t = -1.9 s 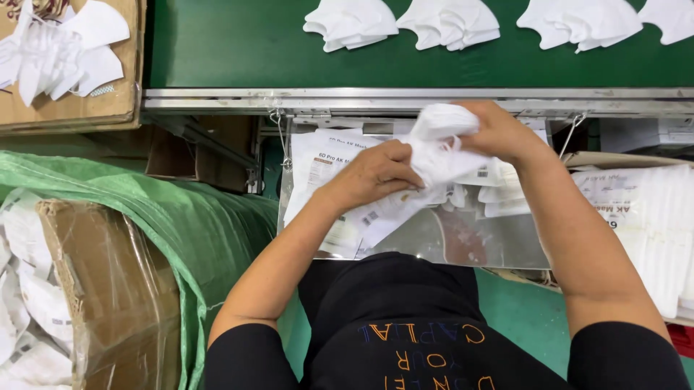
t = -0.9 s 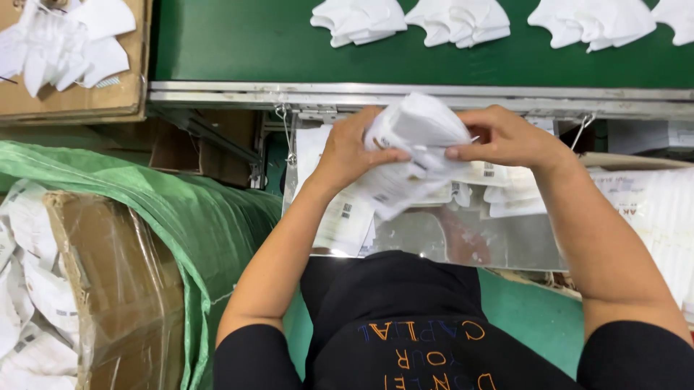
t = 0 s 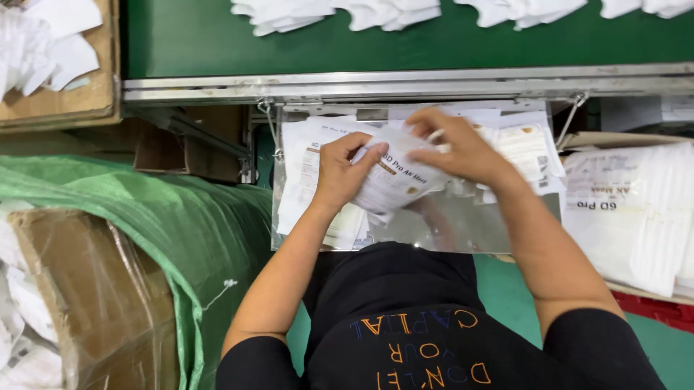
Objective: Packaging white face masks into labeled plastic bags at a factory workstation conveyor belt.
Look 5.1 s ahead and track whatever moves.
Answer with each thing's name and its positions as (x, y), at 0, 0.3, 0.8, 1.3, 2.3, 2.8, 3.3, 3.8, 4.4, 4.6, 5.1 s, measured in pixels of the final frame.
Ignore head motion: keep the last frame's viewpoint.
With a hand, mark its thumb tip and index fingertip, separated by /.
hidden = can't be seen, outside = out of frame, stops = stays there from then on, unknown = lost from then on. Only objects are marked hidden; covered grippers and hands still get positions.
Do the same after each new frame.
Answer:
labeled plastic mask bag: (396, 173) (391, 192) (433, 148) (458, 133) hidden hidden hidden hidden hidden hidden hidden
pile of filled mask bags: (515, 152) (515, 152) (490, 155) (461, 146) hidden hidden hidden hidden hidden hidden hidden
stack of white face masks: (282, 13) (282, 13) (282, 13) (282, 13) (275, 67) (303, 68) (311, 83) (363, 80) (374, 92) (384, 86) (399, 103)
left hand: (385, 149)/(383, 146) (388, 161)/(382, 161) (406, 118)/(385, 123) (445, 145)/(432, 113) (254, 25)/(204, 34) (293, 58)/(297, 68) (302, 81)/(294, 69) (350, 74)/(342, 59) (362, 82)/(350, 73) (375, 59)/(377, 68) (401, 123)/(392, 53)
right hand: (411, 150)/(407, 141) (393, 175)/(403, 169) (551, 157)/(554, 153) (416, 152)/(406, 120) (350, 84)/(396, 43) (303, 96)/(312, 58) (392, 64)/(408, 41) (409, 81)/(429, 41) (478, 56)/(478, 45) (389, 104)/(398, 77) (392, 103)/(408, 24)

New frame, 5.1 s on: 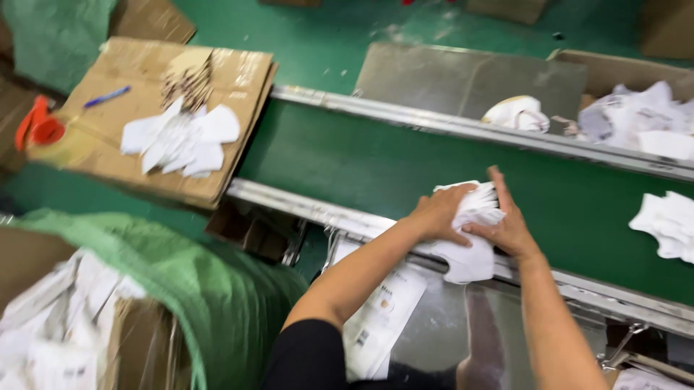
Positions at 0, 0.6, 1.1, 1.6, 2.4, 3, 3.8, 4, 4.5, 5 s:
stack of white face masks: (468, 227) (474, 217) (510, 204) (477, 277) (460, 294) (477, 300) (467, 324) (464, 318) (457, 319) (519, 285)
left hand: (466, 247)/(473, 185) (470, 225)/(482, 173) (456, 183)/(441, 134) (457, 275)/(459, 205) (460, 297)/(447, 274) (464, 333)/(485, 283) (445, 351)/(475, 296) (453, 337)/(477, 295) (449, 321)/(462, 288) (404, 263)/(396, 240)
right hand: (463, 228)/(495, 168) (454, 223)/(484, 174) (522, 183)/(516, 174) (476, 261)/(490, 253) (554, 334)/(567, 336) (462, 335)/(502, 279) (457, 338)/(489, 297) (447, 329)/(477, 303) (450, 321)/(462, 299) (512, 296)/(509, 286)

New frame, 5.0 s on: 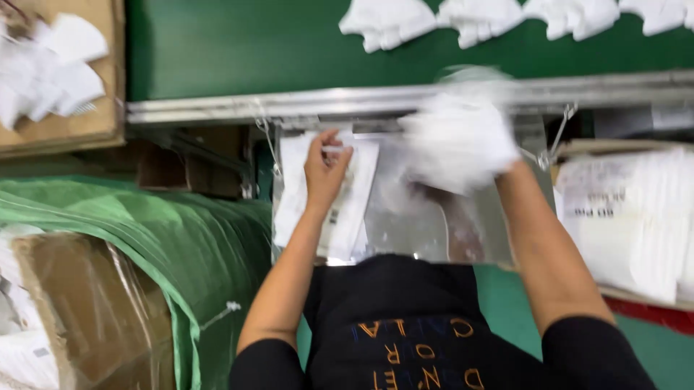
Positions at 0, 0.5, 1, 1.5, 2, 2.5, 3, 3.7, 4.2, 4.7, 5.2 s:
stack of white face masks: (461, 135) (419, 185) (424, 185) (435, 153) (405, 157) (420, 148) (409, 144) (403, 167) hidden hidden hidden
labeled plastic mask bag: (338, 195) (338, 195) (338, 195) (342, 206) (366, 211) (357, 199) (363, 193) (386, 196) (384, 197) (377, 199) (456, 170)
left hand: (351, 155)/(336, 135) (411, 197)/(421, 141) (414, 197)/(418, 159) (352, 173)/(356, 168) (380, 187)/(379, 180) (375, 176)/(390, 169) (399, 184)/(401, 176) (397, 184)/(377, 153) (389, 165)/(386, 162) (385, 168)/(377, 161) (338, 65)/(332, 61)
right hand: (456, 146)/(452, 139) (410, 180)/(415, 157) (425, 196)/(427, 168) (440, 155)/(443, 133) (406, 162)/(406, 139) (432, 157)/(416, 129) (417, 164)/(397, 125) (429, 188)/(418, 180) (412, 186)/(396, 181) (398, 193)/(394, 173) (497, 161)/(503, 147)

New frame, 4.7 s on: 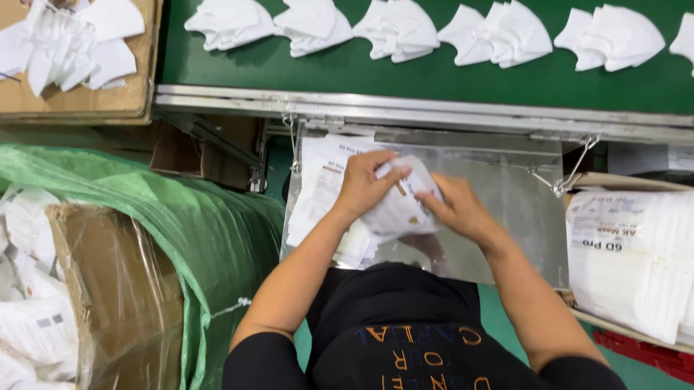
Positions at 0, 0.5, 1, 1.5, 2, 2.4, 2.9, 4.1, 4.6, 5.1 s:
labeled plastic mask bag: (399, 200) (473, 183) (498, 168) stops
stack of white face masks: (230, 22) (230, 22) (243, 27) (238, 23) (276, 9) outside (400, 20) (447, 213) (423, 184) (445, 174)
left hand: (407, 170)/(399, 163) (367, 63)/(361, 59) (237, 33)/(197, 33) (228, 42)/(211, 47) (260, 18)/(280, 44) (375, 68)/(369, 15) (389, 67)/(376, 18) (349, 103)/(346, 109) (399, 153)/(395, 144) (436, 170)/(430, 130)
right hand: (417, 196)/(414, 177) (512, 174)/(518, 162) (466, 32)/(481, 12) (289, 10)/outside (314, 42)/(312, 6) (376, 57)/outside (400, 43)/(405, 32) (474, 191)/(457, 168) (429, 173)/(429, 167) (459, 156)/(447, 153)

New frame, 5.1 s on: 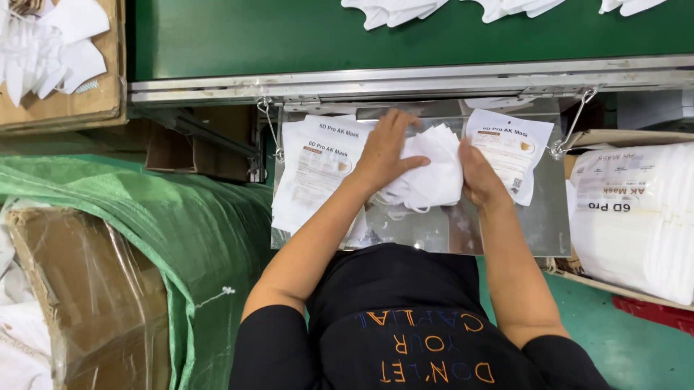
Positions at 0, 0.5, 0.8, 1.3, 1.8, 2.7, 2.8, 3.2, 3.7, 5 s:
stack of white face masks: (427, 168) (411, 198) (413, 176) (411, 181) (431, 140) (418, 124) (425, 139) (415, 126) (402, 114) hidden
labeled plastic mask bag: (323, 173) (323, 173) (323, 173) (323, 173) (331, 185) (355, 190) (328, 181) (341, 189) (345, 155) (386, 180)
left hand: (427, 162)/(417, 121) (410, 191)/(408, 161) (398, 194)/(411, 149) (401, 190)/(410, 155) (332, 158)/(331, 146) (376, 173)/(370, 162) (361, 155)/(361, 147) (382, 175)/(383, 168) (396, 164)/(396, 153) (397, 153)/(390, 145)
right hand: (450, 145)/(439, 143) (404, 188)/(414, 155) (411, 194)/(427, 155) (392, 192)/(413, 146) (441, 140)/(437, 117) (419, 135)/(425, 103) (431, 127)/(428, 99) (414, 138)/(403, 117) (413, 142)/(393, 95) (416, 172)/(406, 162)

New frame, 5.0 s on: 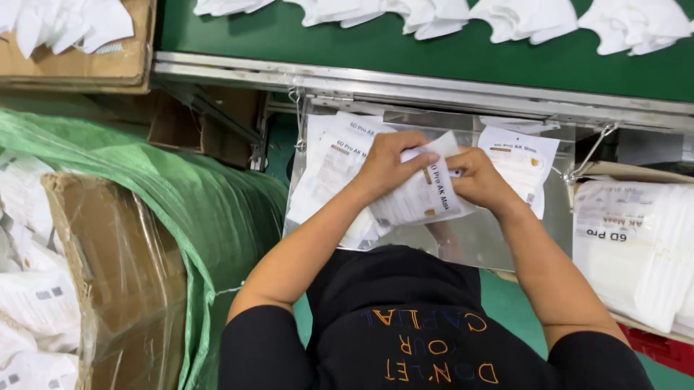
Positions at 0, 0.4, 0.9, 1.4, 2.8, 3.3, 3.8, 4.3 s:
labeled plastic mask bag: (421, 186) (411, 184) (424, 171) (465, 178) stops
stack of white face masks: (233, 5) (233, 5) (233, 5) outside outside outside outside outside
left hand: (436, 161)/(429, 153) (417, 150)/(413, 141) (433, 126)/(430, 125) outside (403, 54)/outside (392, 85)/(388, 21) (344, 26)/(329, 9) (406, 78)/(406, 3)
right hand: (446, 182)/(437, 172) (414, 167)/(414, 155) (451, 188)/(452, 183) (499, 81)/(559, 32) (428, 40)/outside (389, 57)/outside (425, 11)/(429, 7) (401, 45)/(410, 30)

